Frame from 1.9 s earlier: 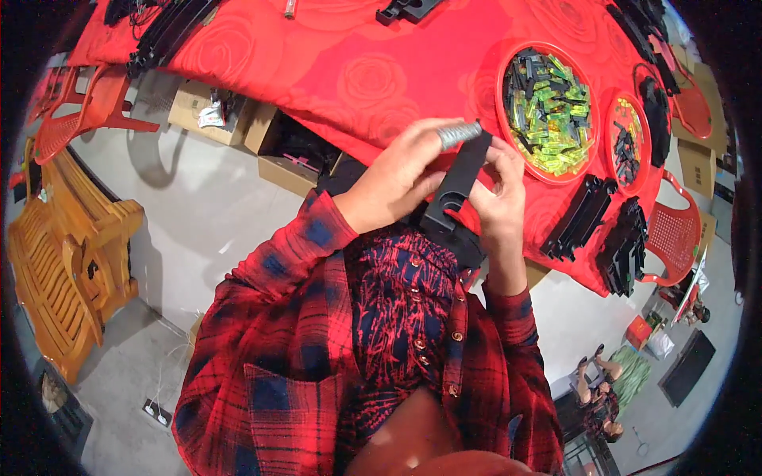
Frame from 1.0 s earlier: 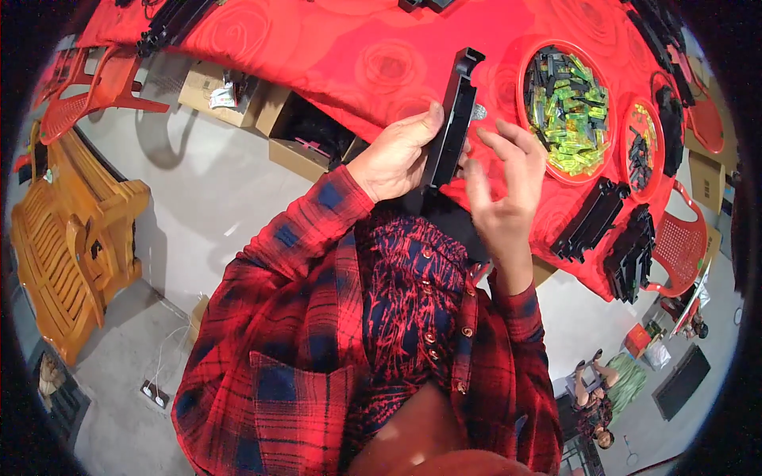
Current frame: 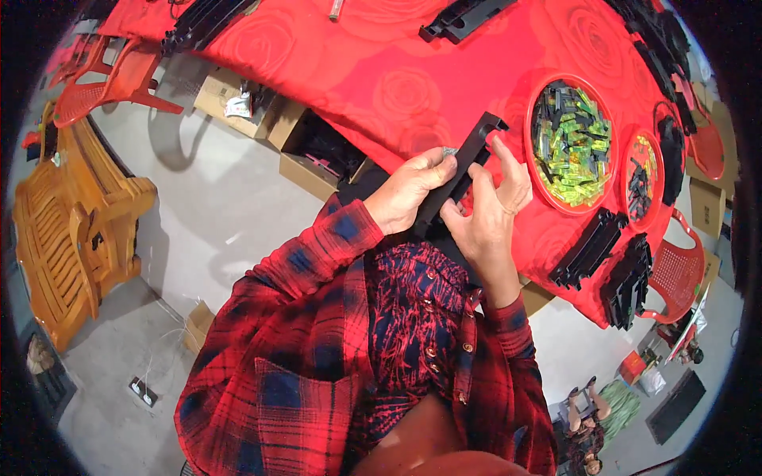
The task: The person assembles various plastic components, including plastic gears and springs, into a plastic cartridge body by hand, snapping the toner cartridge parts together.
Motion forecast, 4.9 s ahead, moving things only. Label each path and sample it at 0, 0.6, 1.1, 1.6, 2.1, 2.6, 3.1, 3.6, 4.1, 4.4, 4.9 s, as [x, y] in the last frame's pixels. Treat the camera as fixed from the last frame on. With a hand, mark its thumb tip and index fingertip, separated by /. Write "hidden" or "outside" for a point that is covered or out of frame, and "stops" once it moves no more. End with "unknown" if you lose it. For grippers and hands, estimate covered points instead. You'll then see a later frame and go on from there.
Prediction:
long black plastic cartridge housing: [458, 170] [392, 159] [318, 161] hidden hidden hidden hidden hidden hidden hidden hidden
long black plastic cartridge housing: [455, 15] [455, 15] [455, 15] [455, 15] [455, 15] [455, 15] [455, 15] [463, 1] [455, 7] [470, 123] [498, 109]
left hand: [450, 158]/[467, 161] [372, 158]/[397, 152] [318, 145]/[325, 156] [334, 138]/[332, 135] [285, 139]/[288, 136] [325, 161]/[332, 151] [289, 122]/[287, 136] outside [422, 0]/outside [445, 115]/[487, 102] [468, 93]/[456, 72]
right hand: [453, 196]/[468, 170] [419, 199]/[425, 155] [489, 163]/[484, 148] [491, 176]/[485, 161] [467, 175]/[460, 158] [485, 179]/[478, 162] [470, 179]/[468, 163] [465, 177]/[467, 160] [464, 178]/[467, 163] [460, 164]/[503, 128] [503, 160]/[520, 150]

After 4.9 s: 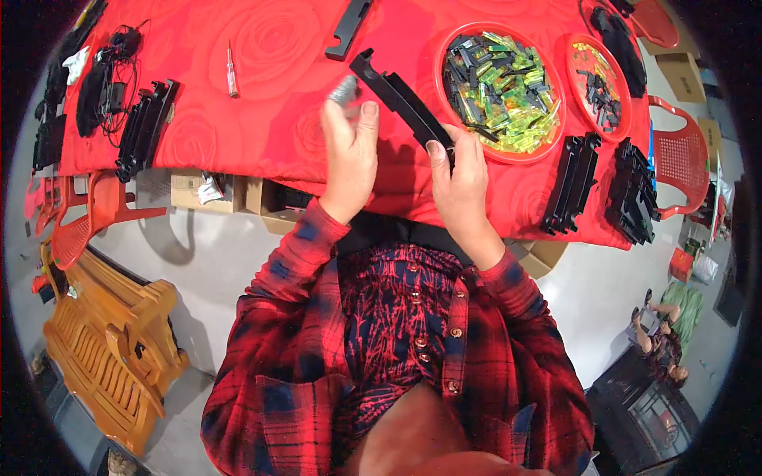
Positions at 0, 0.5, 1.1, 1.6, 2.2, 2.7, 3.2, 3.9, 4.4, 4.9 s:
long black plastic cartridge housing: [404, 104] [407, 140] [414, 146] [411, 148] [411, 151] stops
small yellow-green plastic strip: hidden hidden [482, 90] [415, 137] [408, 150] hidden hidden [409, 150] [409, 153] hidden
left hand: [367, 106]/[353, 90] [387, 109]/[421, 113] [398, 119]/[435, 120] [396, 120]/[425, 126] [401, 123]/[424, 128] [402, 121]/[430, 125] [400, 122]/[424, 127] [400, 122]/[423, 127] [402, 123]/[429, 129] [409, 124]/[433, 129]
right hand: [433, 147]/[446, 129] [486, 109]/[494, 102] [481, 100]/[486, 91] [419, 126]/[424, 121] [413, 137]/[416, 132] [417, 148]/[414, 136] [415, 144]/[415, 136] [417, 137]/[418, 132] [419, 140]/[419, 139] [423, 154]/[421, 146]

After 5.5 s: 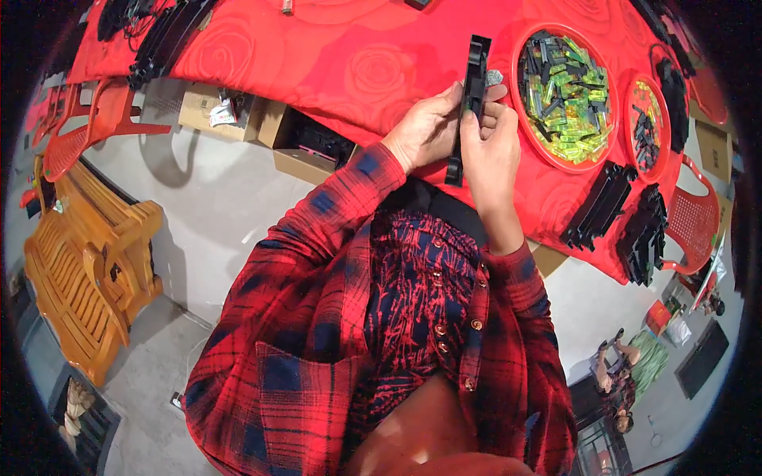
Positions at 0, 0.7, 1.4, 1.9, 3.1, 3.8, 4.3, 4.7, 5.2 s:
long black plastic cartridge housing: [469, 109] [467, 129] [467, 135] [464, 139] [465, 137] [462, 140] [459, 140] [474, 141] [456, 125]
left hand: [457, 79]/[495, 82] [445, 67]/[491, 83] [449, 68]/[496, 89] [461, 75]/[497, 100] [454, 68]/[498, 92] [455, 71]/[494, 97] [459, 75]/[493, 107] [474, 90]/[507, 115] [448, 77]/[482, 101]
right hand: [466, 112]/[483, 107] [462, 133]/[469, 130] [464, 133]/[467, 123] [462, 130]/[463, 118] [466, 140]/[460, 131] [459, 135]/[459, 124] [451, 152]/[447, 140] [469, 145]/[464, 134] [549, 130]/[546, 126]

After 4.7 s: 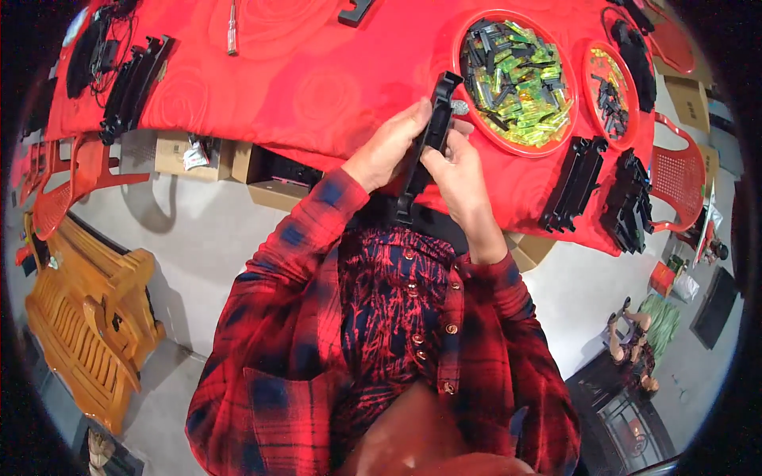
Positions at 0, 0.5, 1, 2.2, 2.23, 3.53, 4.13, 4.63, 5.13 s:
long black plastic cartridge housing: [429, 145] [409, 133] [415, 133] [419, 138] [415, 136] [406, 126] [407, 127] [418, 134] [420, 142]
small flat black strip: hidden hidden hidden [490, 89] [489, 90] [450, 118] [454, 119] [444, 125] [420, 144]
left hand: [419, 95]/[459, 113] [393, 87]/[432, 103] [404, 101]/[441, 105] [415, 112]/[441, 112] [414, 117]/[441, 111] [433, 125]/[433, 99] [385, 92]/[426, 102] [405, 105]/[436, 109] [411, 109]/[435, 115]
right hand: [424, 150]/[420, 140] [505, 118]/[502, 115] [492, 65]/[498, 52] [498, 80]/[490, 70] [497, 82]/[489, 73] [471, 111]/[467, 111] [473, 109]/[470, 114] [462, 112]/[460, 115] [434, 126]/[437, 121]

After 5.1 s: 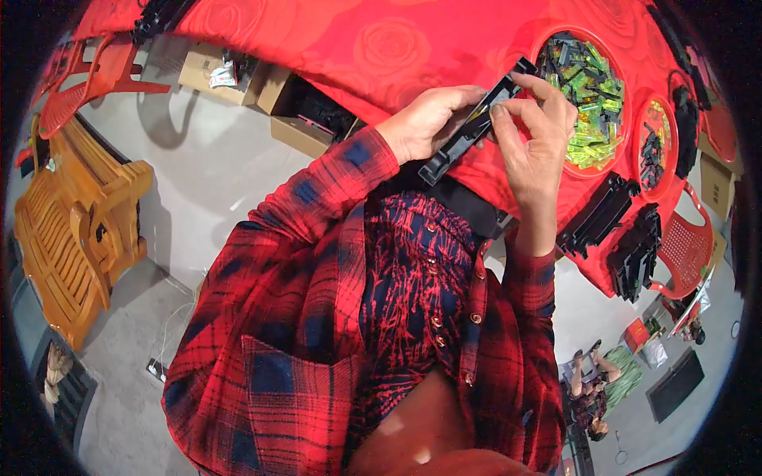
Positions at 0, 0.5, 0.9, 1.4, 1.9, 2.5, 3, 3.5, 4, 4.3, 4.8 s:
long black plastic cartridge housing: [476, 123] [478, 129] [480, 133] [484, 136] [478, 140] [473, 144] [473, 146] [478, 142] [477, 136] stops
small flat black strip: [479, 124] [480, 126] [482, 129] [484, 134] [478, 138] [473, 140] [473, 142] [477, 141] hidden hidden hidden
left hand: [475, 88]/[496, 102] [478, 95]/[495, 106] [480, 108]/[500, 109] [465, 152]/[502, 119] [469, 160]/[483, 143] [463, 158]/[472, 141] [464, 158]/[466, 141] [461, 157]/[469, 142] [470, 147]/[465, 148] [467, 142]/[462, 144] [475, 141]/[471, 139]
right hand: [498, 112]/[502, 108] [498, 110]/[501, 111] [500, 115]/[503, 103] [505, 119]/[510, 110] [494, 123]/[499, 120] [488, 126]/[495, 124] [490, 134]/[494, 130] [513, 118]/[540, 100] [501, 119]/[531, 94] [498, 123]/[528, 98] [493, 133]/[528, 104]

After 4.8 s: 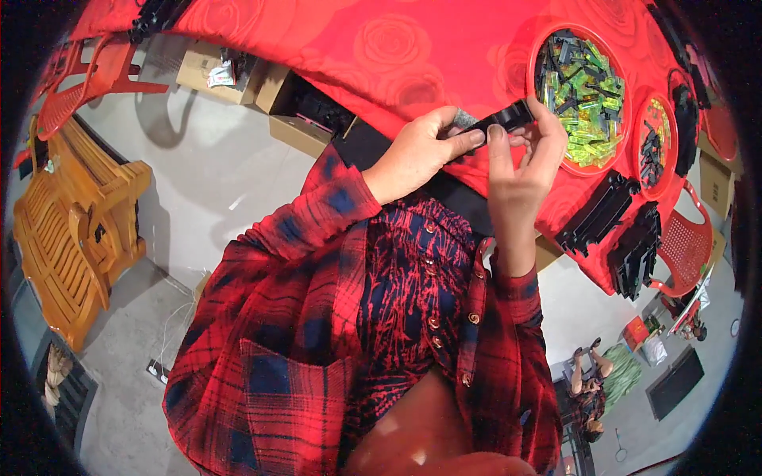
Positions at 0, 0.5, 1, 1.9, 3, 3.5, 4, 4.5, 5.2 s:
long black plastic cartridge housing: [474, 133] [477, 140] [471, 147] [460, 81] [480, 90] [488, 112] [492, 141] [481, 159] [488, 155]
left hand: [476, 138]/[472, 136] [484, 142]/[486, 142] [463, 154]/[483, 136] [469, 78]/[466, 59] [479, 91]/[473, 70] [483, 114]/[489, 96] [489, 143]/[487, 114] [500, 148]/[510, 134] [483, 163]/[475, 155]
right hand: [495, 130]/[530, 101] [502, 131]/[537, 101] [519, 128]/[542, 98] [460, 150]/[492, 130] [437, 176]/[474, 122] [520, 138]/[529, 112] [568, 137]/[546, 105] [571, 125]/[544, 103] [573, 123]/[544, 107]

